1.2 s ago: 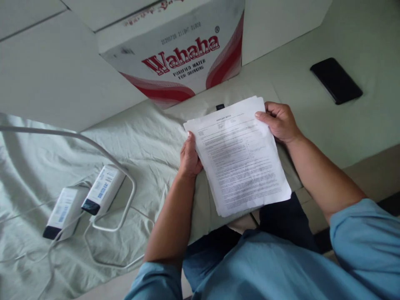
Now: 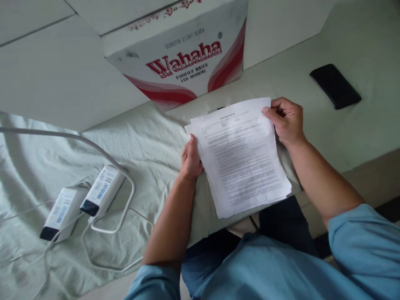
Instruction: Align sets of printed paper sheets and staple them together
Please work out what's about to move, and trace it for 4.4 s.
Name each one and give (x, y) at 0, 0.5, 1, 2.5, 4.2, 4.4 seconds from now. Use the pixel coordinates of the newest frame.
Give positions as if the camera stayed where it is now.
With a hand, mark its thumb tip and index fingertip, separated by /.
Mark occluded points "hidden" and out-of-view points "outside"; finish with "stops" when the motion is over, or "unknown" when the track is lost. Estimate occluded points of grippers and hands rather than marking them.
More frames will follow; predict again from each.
stack of printed paper sheets: (240, 157) (239, 161) (238, 164) (244, 186) (257, 193) (246, 183)
left hand: (190, 132)/(202, 136) (195, 133)/(206, 138) (197, 133)/(204, 141) (209, 141)/(211, 145) (212, 148)/(207, 129) (197, 155)/(209, 153)
right hand: (260, 109)/(266, 113) (254, 114)/(259, 118) (250, 119)/(256, 122) (244, 135)/(245, 139) (245, 139)/(245, 141) (249, 131)/(249, 134)

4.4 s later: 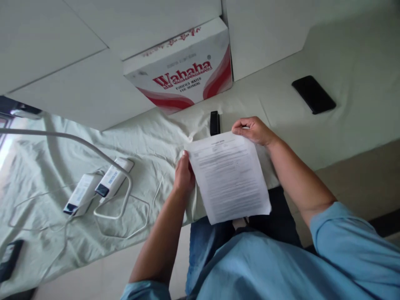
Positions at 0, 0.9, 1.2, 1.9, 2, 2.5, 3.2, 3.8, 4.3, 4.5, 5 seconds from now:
stack of printed paper sheets: (229, 177) (220, 142) (230, 129) (224, 142) (224, 142) (224, 144) (225, 146) (226, 145) (226, 143) (228, 141) (223, 146)
left hand: (187, 150)/(200, 151) (186, 136)/(200, 136) (188, 137)/(197, 136) (183, 136)/(198, 133) (182, 135)/(198, 132) (192, 138)/(202, 141) (190, 137)/(201, 138) (189, 136)/(199, 140) (188, 137)/(197, 140) (188, 137)/(197, 140) (183, 136)/(199, 137)
right hand: (230, 131)/(233, 134) (235, 121)/(237, 123) (249, 109)/(250, 107) (236, 122)/(239, 123) (236, 121)/(239, 122) (235, 121)/(238, 122) (235, 122)/(238, 124) (236, 122)/(237, 123) (243, 114)/(250, 119) (245, 112)/(253, 118) (237, 118)/(247, 126)

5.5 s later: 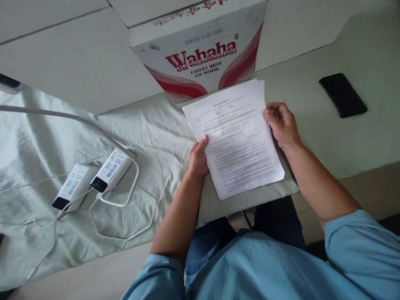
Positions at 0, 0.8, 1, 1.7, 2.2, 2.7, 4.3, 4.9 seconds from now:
stack of printed paper sheets: (236, 138) (243, 156) (244, 165) (242, 179) (243, 179) (248, 188) (239, 175) (240, 177)
left hand: (207, 135)/(211, 135) (207, 134)/(211, 136) (212, 135)/(214, 142) (217, 137)/(217, 155) (219, 136)/(218, 151) (221, 139)/(223, 143) (213, 139)/(225, 119) (220, 136)/(227, 122)
right hand: (262, 112)/(263, 110) (250, 132)/(247, 131) (251, 126)/(249, 114) (247, 131)/(243, 133) (249, 129)/(250, 136) (245, 136)/(247, 141) (251, 128)/(247, 130) (248, 135)/(247, 134)

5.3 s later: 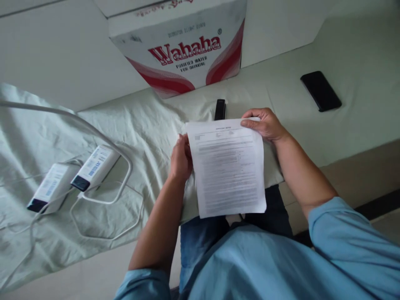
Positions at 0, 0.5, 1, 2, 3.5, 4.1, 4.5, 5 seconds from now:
stack of printed paper sheets: (227, 167) (216, 142) (218, 145) (217, 143) (218, 145) (217, 147) (218, 148) (222, 158)
left hand: (180, 133)/(198, 137) (197, 141)/(194, 139) (181, 134)/(198, 139) (174, 132)/(198, 135) (198, 147)/(198, 137) (193, 143)/(195, 140) (195, 143)/(197, 141) (178, 135)/(187, 136)
right hand: (238, 123)/(241, 124) (239, 120)/(238, 114) (239, 116)/(242, 121) (238, 115)/(239, 117) (238, 111)/(246, 116) (235, 115)/(241, 119) (238, 112)/(244, 117) (234, 123)/(243, 127)

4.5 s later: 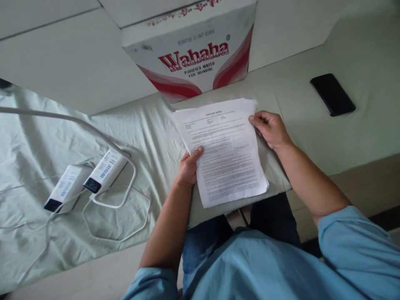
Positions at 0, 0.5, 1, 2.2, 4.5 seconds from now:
stack of printed paper sheets: (225, 152) (229, 162) (234, 167) (233, 169) (230, 178)
left hand: (203, 147)/(204, 145) (186, 139)/(195, 140) (187, 139)/(195, 143) (194, 140)/(202, 147) (197, 141)/(206, 149)
right hand: (246, 117)/(252, 121) (242, 127)/(251, 131) (245, 128)/(253, 126) (243, 125)/(250, 126) (313, 100)/(342, 93)

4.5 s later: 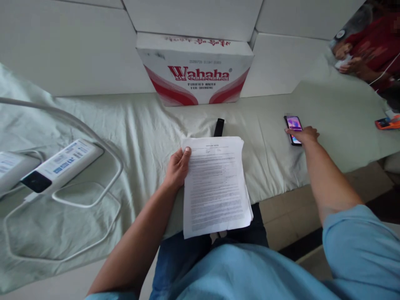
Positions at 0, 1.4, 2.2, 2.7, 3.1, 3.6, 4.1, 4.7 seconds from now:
stack of printed paper sheets: (216, 186) (220, 182) (224, 182) (223, 183) stops
left hand: (191, 147)/(195, 156) (200, 154)/(203, 160) (201, 154)/(203, 162) (196, 150)/(202, 160) (198, 152)/(202, 162) (195, 151)/(201, 161) (190, 148)/(198, 157) (191, 148)/(200, 157)
right hand: (283, 130)/(301, 129) (242, 166)/(245, 166) (252, 161)/(254, 165) (253, 161)/(255, 167) (252, 161)/(253, 163) (253, 160)/(256, 165) (253, 156)/(256, 161) (246, 151)/(249, 157)

